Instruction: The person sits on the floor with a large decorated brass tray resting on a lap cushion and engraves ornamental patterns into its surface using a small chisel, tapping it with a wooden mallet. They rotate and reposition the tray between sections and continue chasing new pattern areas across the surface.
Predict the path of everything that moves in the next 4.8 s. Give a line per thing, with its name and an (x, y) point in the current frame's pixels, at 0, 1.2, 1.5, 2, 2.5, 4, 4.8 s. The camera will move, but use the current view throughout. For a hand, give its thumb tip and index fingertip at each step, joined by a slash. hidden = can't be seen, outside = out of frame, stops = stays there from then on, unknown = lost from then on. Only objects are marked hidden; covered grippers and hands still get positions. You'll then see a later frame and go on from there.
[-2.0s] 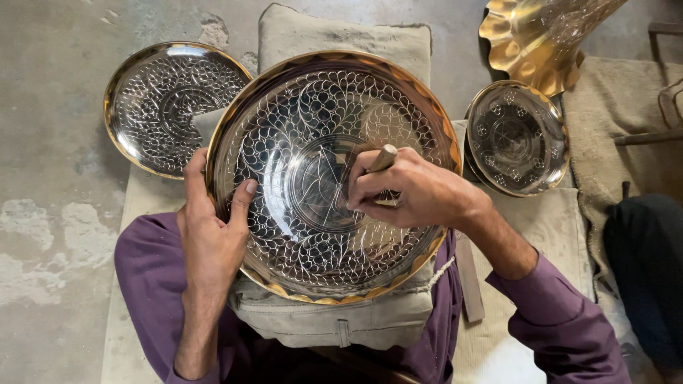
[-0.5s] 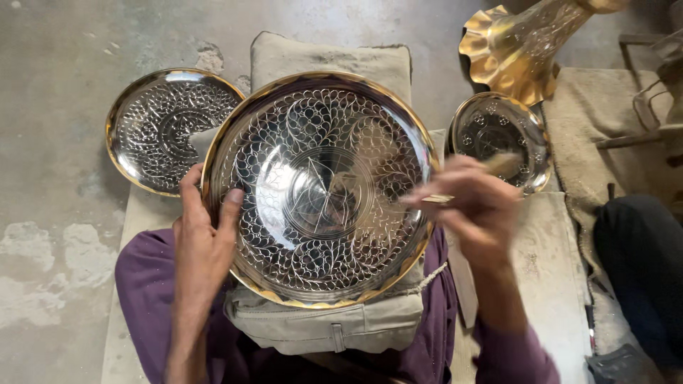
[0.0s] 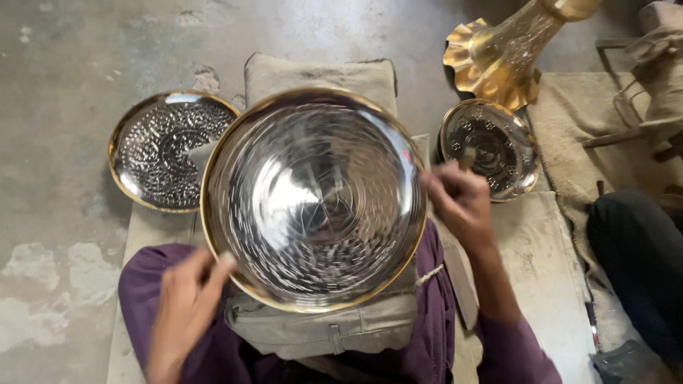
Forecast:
wooden-handled engraving chisel: (461, 165) (369, 184) (364, 182) (365, 179) (365, 179) (367, 180) (372, 185)
left hand: (230, 251)/(225, 250) (226, 211)/(226, 204) (226, 212)/(227, 205) (226, 213)/(225, 203) (225, 213)/(223, 206) stops
right hand: (422, 180)/(419, 181) (349, 203)/(342, 197) (346, 201)/(339, 193) (345, 203)/(339, 195) (343, 202)/(338, 196) (347, 209)/(340, 202) (349, 212)/(346, 205)

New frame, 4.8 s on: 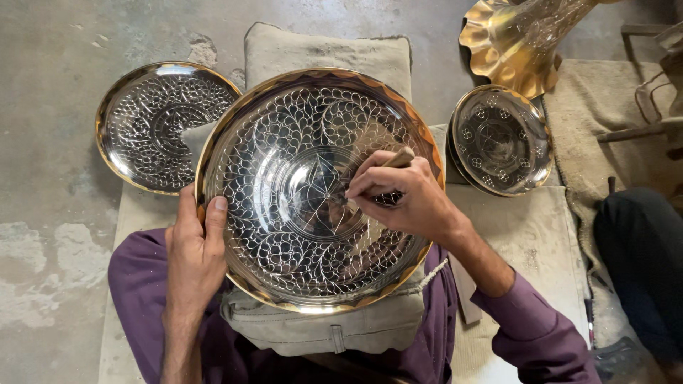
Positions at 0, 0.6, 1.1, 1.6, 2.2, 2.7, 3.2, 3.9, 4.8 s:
wooden-handled engraving chisel: (379, 175) (392, 195) (392, 198) (391, 201) (393, 205) (393, 207) (392, 208) (393, 212) (392, 218)
left hand: (218, 197)/(217, 191) (221, 222)/(215, 218) (224, 230)/(219, 224) stops
right hand: (353, 201)/(349, 195) (363, 205)/(362, 196) (363, 205)/(362, 194) (363, 207)/(361, 197) (364, 210)/(362, 200) (363, 211)/(364, 204) (364, 212)/(364, 205) (362, 217)/(364, 208) (359, 223)/(359, 215)

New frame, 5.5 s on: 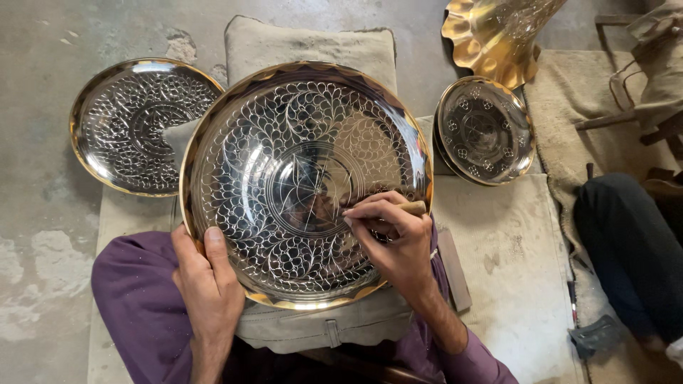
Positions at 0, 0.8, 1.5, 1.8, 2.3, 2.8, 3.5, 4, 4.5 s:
wooden-handled engraving chisel: (382, 211) (370, 193) (369, 193) (370, 193) (370, 194) (369, 196) (369, 198) stops
right hand: (353, 221)/(351, 213) (339, 197)/(341, 188) (338, 196)/(342, 188) (339, 197)/(341, 190) (340, 199)/(340, 192) (338, 202)/(339, 194) (338, 205)/(338, 197) stops

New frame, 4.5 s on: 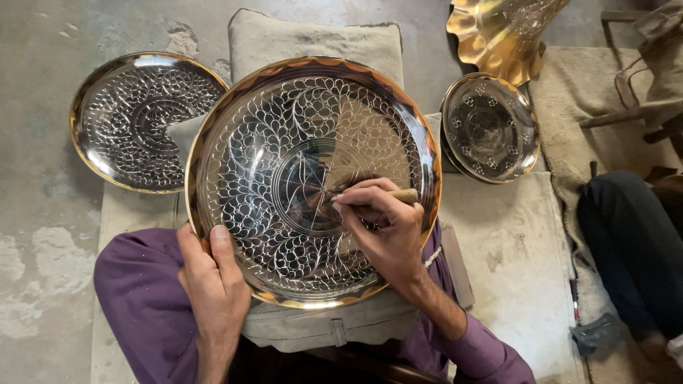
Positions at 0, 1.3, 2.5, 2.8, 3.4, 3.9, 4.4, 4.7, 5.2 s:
wooden-handled engraving chisel: (371, 199) (364, 188) (362, 184) (362, 184) (362, 184) (363, 183) (364, 186) (365, 188) (398, 197)
left hand: (219, 228)/(213, 224) (212, 194)/(213, 185) (212, 197)/(212, 190) (212, 197)/(210, 187) (211, 199)/(209, 188) (212, 197)/(210, 188) (210, 199)/(208, 189) (210, 197)/(208, 190) (209, 193)/(208, 187)
right hand: (342, 207)/(342, 197) (339, 205)/(335, 198) (337, 205)/(333, 198) (337, 209)/(333, 201) (338, 213)/(335, 206) (340, 212)/(338, 205) (340, 218)/(337, 209) (343, 218)/(340, 209) (364, 219)/(366, 212)

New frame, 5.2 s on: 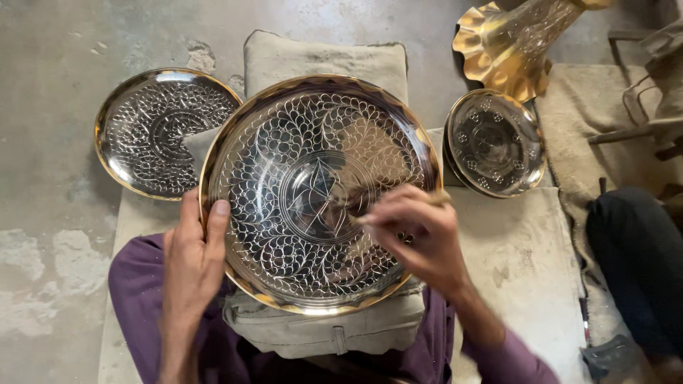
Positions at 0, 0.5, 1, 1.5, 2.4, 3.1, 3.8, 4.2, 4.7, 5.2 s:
wooden-handled engraving chisel: (401, 209) (473, 154) (376, 182) (373, 184) (371, 183) (372, 183) (373, 184) (376, 189) stops
left hand: (220, 201)/(219, 195) (247, 276)/(235, 264) (220, 221)/(212, 206) (226, 229)/(222, 218) (222, 230)/(218, 220) (222, 231)/(216, 220) (221, 230)/(215, 218) (220, 231)/(215, 220) (222, 230)/(215, 220) (214, 200)/(210, 189)
right hand: (368, 230)/(370, 222) (429, 151)/(437, 157) (354, 201)/(350, 190) (350, 200)/(347, 191) (348, 200)/(345, 192) (347, 200)/(346, 192) (349, 203)/(345, 195) (350, 208)/(347, 200) (354, 210)/(351, 202) (353, 206)/(353, 197)

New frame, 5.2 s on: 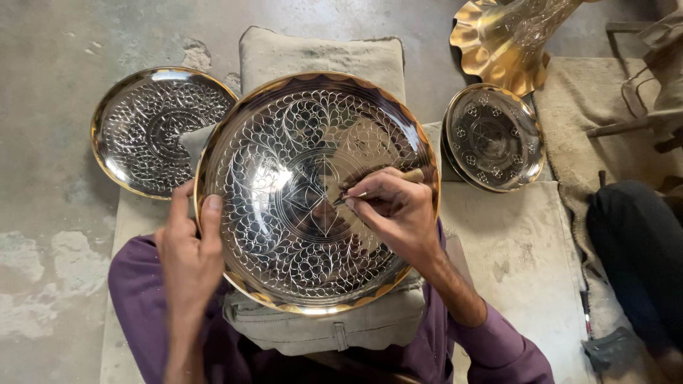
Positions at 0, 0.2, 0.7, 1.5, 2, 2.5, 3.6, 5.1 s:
wooden-handled engraving chisel: (378, 189) (389, 197) (392, 196) (391, 197) (391, 198) (391, 205) (392, 209) (390, 204)
left hand: (212, 199)/(208, 188) (229, 232)/(215, 224) (233, 233)/(226, 228) stops
right hand: (352, 202)/(351, 194) (361, 207)/(362, 198) (364, 204)/(365, 195) (363, 205)/(362, 198) (363, 205)/(362, 198) (362, 210)/(361, 201) stops

